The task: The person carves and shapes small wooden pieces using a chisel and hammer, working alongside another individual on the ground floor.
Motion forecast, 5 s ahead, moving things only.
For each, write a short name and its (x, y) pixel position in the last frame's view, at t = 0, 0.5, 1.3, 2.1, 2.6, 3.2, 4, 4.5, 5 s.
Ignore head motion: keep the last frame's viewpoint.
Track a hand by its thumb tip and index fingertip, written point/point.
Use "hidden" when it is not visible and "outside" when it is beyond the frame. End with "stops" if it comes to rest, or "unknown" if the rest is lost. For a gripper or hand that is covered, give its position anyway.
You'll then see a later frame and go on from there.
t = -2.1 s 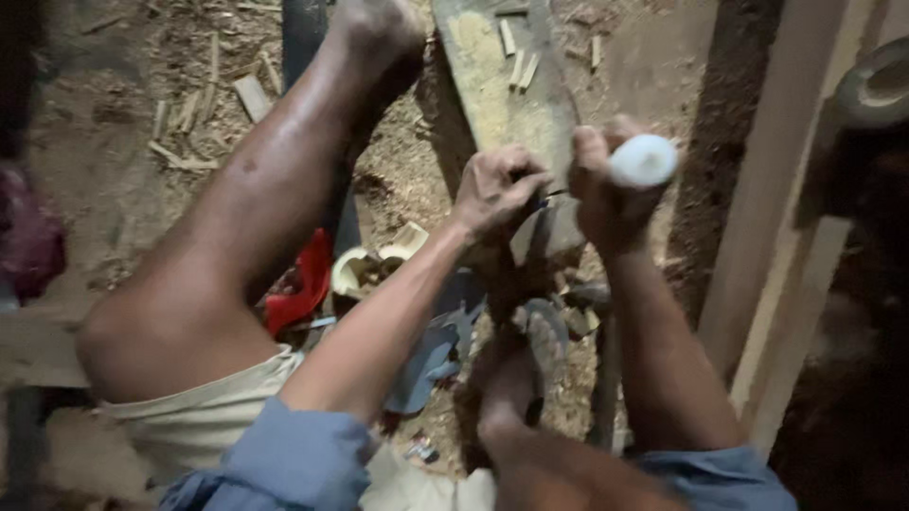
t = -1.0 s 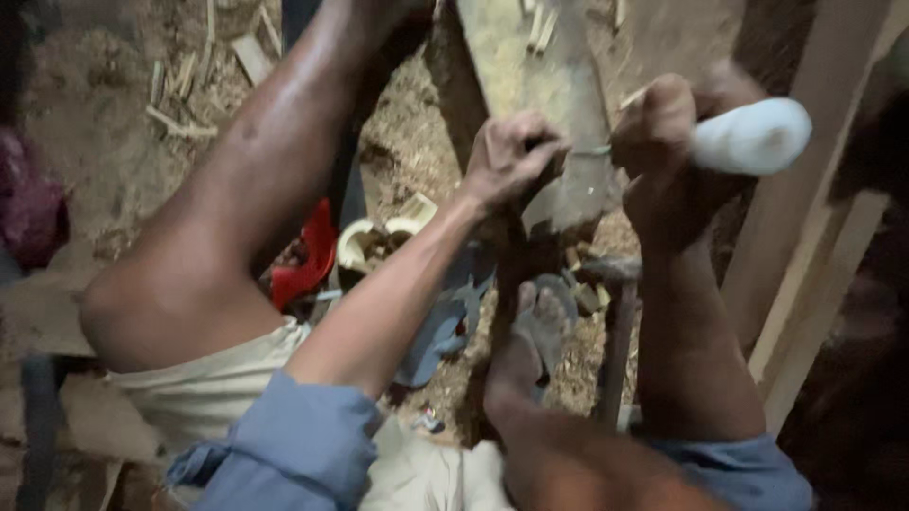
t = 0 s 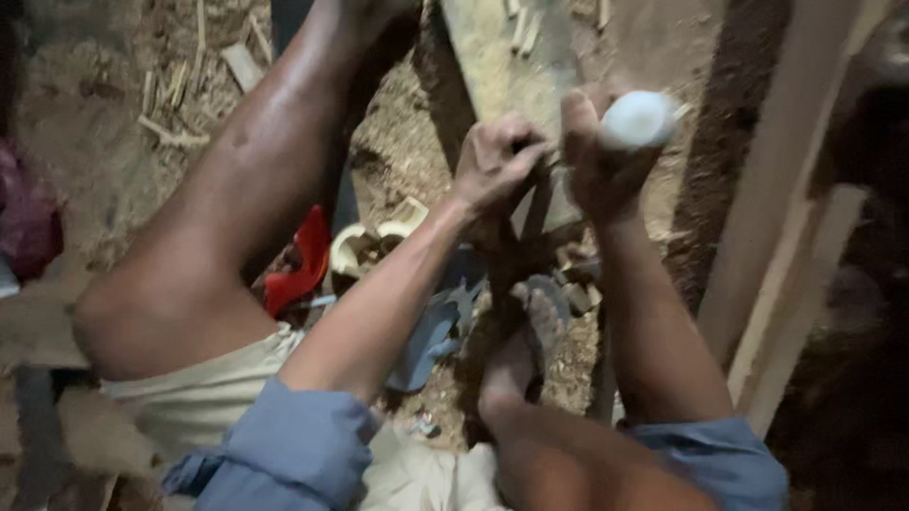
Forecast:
white-handled chisel: (621, 126) (663, 130) (604, 145) (633, 129) (677, 146) (653, 141) (597, 132) (662, 131) (623, 242)
small bamboo peg: (548, 153) hidden hidden (548, 157) hidden hidden hidden (552, 145) (507, 136)
left hand: (541, 151)/(537, 147) (540, 150)/(537, 144) (529, 161)/(527, 154) (539, 151)/(546, 144) (531, 155)/(540, 149) (532, 156)/(540, 149) (525, 157)/(532, 152) (542, 148)/(549, 139) (513, 137)/(522, 122)
right hand: (593, 101)/(607, 103) (573, 116)/(582, 125) (622, 93)/(620, 108) (598, 90)/(608, 119) (578, 123)/(593, 137) (547, 127)/(556, 154) (593, 116)/(600, 129) (564, 120)/(586, 123) (618, 230)/(613, 223)

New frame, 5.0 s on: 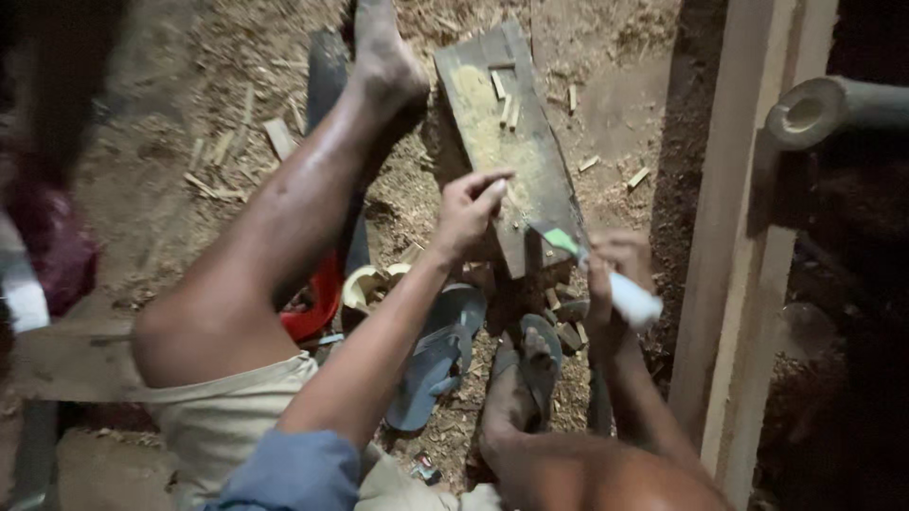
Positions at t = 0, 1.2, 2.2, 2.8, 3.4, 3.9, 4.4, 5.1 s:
white-handled chisel: (596, 267) (569, 244) (569, 244) (569, 244) (577, 248) (577, 256) (553, 262) (551, 268)
small bamboo peg: (501, 186) (521, 285) hidden hidden hidden hidden hidden hidden
short bamboo offcut: hidden hidden hidden hidden hidden hidden (538, 307) (603, 264)
left hand: (507, 186)/(514, 175) (515, 280)/(518, 280) (538, 296)/(543, 284) (531, 288)/(526, 292) (528, 291)/(535, 273) (519, 295)/(523, 293) (510, 293)/(520, 294) (514, 287)/(523, 273)
right hand: (594, 259)/(591, 254) (535, 290)/(530, 286) (600, 330)/(608, 316) (591, 324)/(608, 304) (590, 292)/(610, 270) (595, 298)/(615, 280) (560, 292)/(580, 282) (604, 286)/(620, 269)

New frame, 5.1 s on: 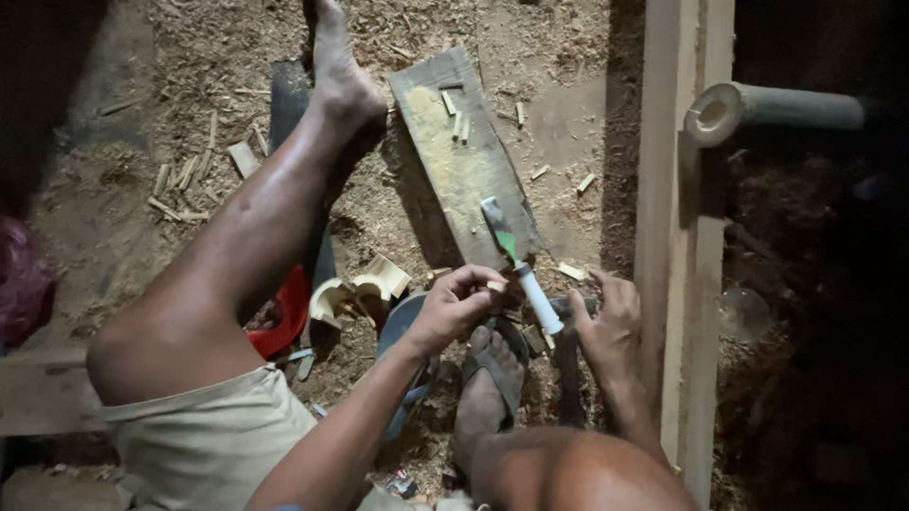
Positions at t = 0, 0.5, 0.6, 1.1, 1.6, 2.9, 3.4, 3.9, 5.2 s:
white-handled chisel: (525, 277) (533, 278) (539, 277) (555, 278) (555, 250) (595, 216) (621, 200) (569, 205) (609, 206)
small bamboo piece: (496, 285) (491, 271) (486, 265) (480, 266) (474, 267) (481, 218) (504, 222) (497, 230) (507, 224)
short bamboo offcut: (572, 271) (576, 247) (576, 247) (576, 247) (576, 247) (576, 247) hidden hidden hidden
left hand: (491, 297)/(499, 283) (483, 273)/(485, 261) (472, 264)/(482, 257) (474, 269)/(483, 256) (460, 258)/(475, 261) (484, 219)/(488, 206) (505, 230)/(505, 210) (505, 226)/(510, 214) (505, 232)/(503, 217)
right hand: (576, 293)/(591, 277) (542, 318)/(558, 290) (551, 318)/(569, 293) (574, 305)/(599, 288) (571, 265)/(587, 248) (643, 199)/(630, 189) (598, 187)/(603, 192) (537, 189)/(557, 214) (584, 181)/(593, 191)

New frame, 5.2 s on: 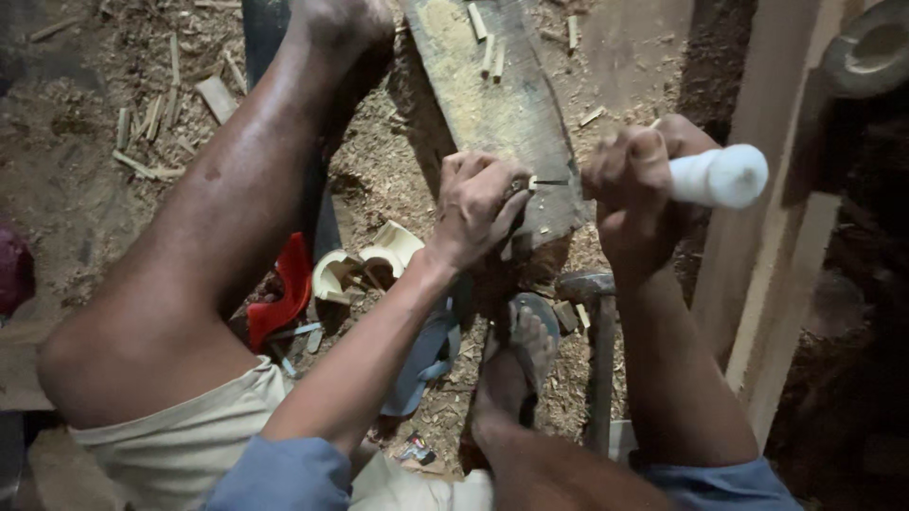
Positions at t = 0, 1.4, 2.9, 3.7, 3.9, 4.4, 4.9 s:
white-handled chisel: (682, 179) (713, 268) (660, 219) (657, 226) (660, 212) (639, 164) (627, 168)
small bamboo piece: (530, 183) hidden (505, 185) (516, 188) (519, 189) (526, 191) (528, 185)
left hand: (526, 193)/(525, 175) (533, 185)/(538, 163) (496, 181)/(500, 163) (512, 113)/(513, 106) (510, 163)/(519, 155) (522, 182)/(528, 174) (517, 182)/(528, 167)
right hand: (647, 139)/(656, 152) (710, 225)/(681, 221) (630, 182)/(635, 209) (627, 185)/(633, 211) (630, 177)/(632, 202) (615, 124)/(621, 149) (615, 161)/(599, 163)

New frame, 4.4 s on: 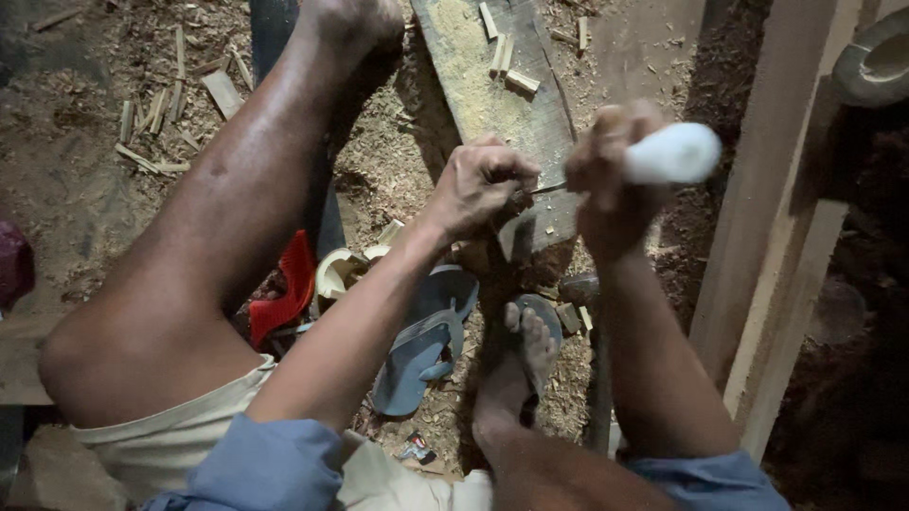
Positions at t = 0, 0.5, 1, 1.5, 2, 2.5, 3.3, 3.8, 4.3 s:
white-handled chisel: (639, 162) (627, 166) (654, 174) (602, 169) (665, 174) (609, 167) (636, 182) (632, 178) (614, 176)
small bamboo piece: (528, 192) (531, 185) (525, 182) (527, 184) (533, 173) (527, 182) hidden hidden hidden
right hand: (615, 122)/(621, 147) (615, 158)/(600, 161) (600, 149)/(624, 171) (560, 125)/(578, 153) (554, 142)/(571, 159) (563, 145)/(572, 161) (587, 159)/(603, 157) (536, 148)/(542, 165) (547, 146)/(557, 159)

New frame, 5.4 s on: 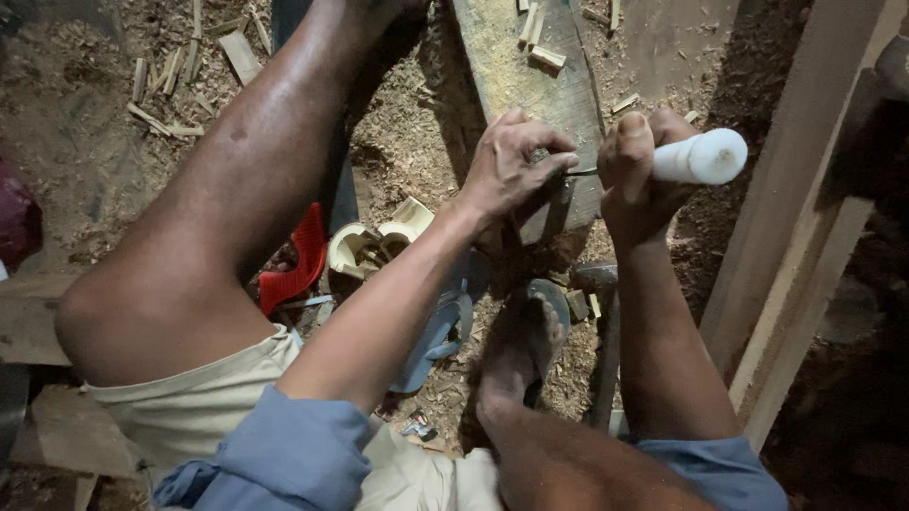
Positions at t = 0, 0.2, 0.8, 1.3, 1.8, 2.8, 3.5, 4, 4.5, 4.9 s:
white-handled chisel: (665, 162) (668, 160) (712, 169) (634, 151) (725, 159) (662, 148) (655, 132) (621, 255) (583, 195) (561, 200)
small bamboo piece: (567, 173) (568, 173) (568, 159) (572, 154) (577, 150) hidden hidden (541, 154) (502, 219) (509, 246)
left hand: (574, 162)/(564, 153) (571, 160)/(568, 153) (568, 155)/(562, 150) (555, 158)/(554, 151) (568, 148)/(564, 140) (552, 170)/(563, 152) (559, 166)/(573, 147) (528, 149)/(541, 139) (486, 213)/(493, 209) (489, 241)/(494, 241)
right hand: (629, 120)/(642, 157) (633, 119)/(645, 156) (587, 136)/(599, 165) (591, 135)/(611, 157) (579, 123)/(594, 146) (640, 116)/(639, 124) (581, 111)/(596, 116) (625, 263)/(623, 249) (583, 210)/(613, 170) (608, 255)/(622, 237)

